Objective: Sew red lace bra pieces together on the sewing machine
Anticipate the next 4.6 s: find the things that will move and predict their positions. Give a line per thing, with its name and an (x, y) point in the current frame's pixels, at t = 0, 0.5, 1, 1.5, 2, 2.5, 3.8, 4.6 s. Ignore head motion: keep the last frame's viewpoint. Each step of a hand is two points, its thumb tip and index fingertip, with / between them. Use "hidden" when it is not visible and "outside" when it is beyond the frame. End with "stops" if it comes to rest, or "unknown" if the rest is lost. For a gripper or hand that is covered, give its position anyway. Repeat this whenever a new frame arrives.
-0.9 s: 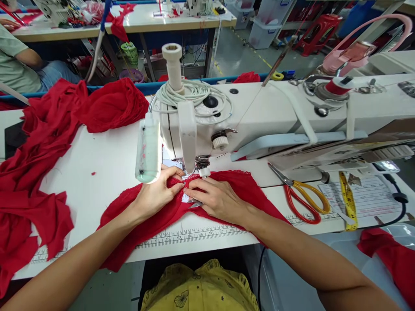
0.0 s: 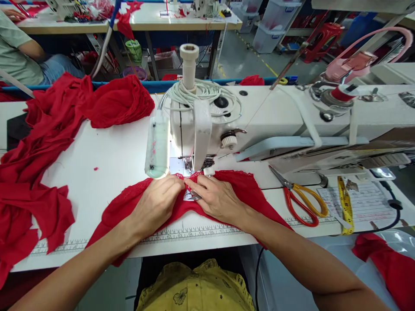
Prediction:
red lace bra: (185, 195) (186, 196) (185, 194) (186, 194) (185, 198) (185, 199) (182, 204) (182, 204)
small metal thread snips: (196, 196) (200, 195) (200, 196) (199, 195) (201, 196) (202, 183) (191, 186) (192, 186)
left hand: (176, 188)/(185, 188) (169, 194)/(182, 193) (167, 193)/(183, 190) (168, 193)/(183, 191) (164, 185)/(164, 189) (163, 189)/(171, 176) (186, 187)/(183, 192) (186, 186)/(184, 192)
right hand: (198, 193)/(186, 179) (197, 190)/(187, 177) (197, 192)/(195, 184) (195, 192)/(193, 181) (195, 194)/(192, 184) (199, 185)/(194, 184) (196, 189)/(191, 178) (195, 189)/(191, 183)

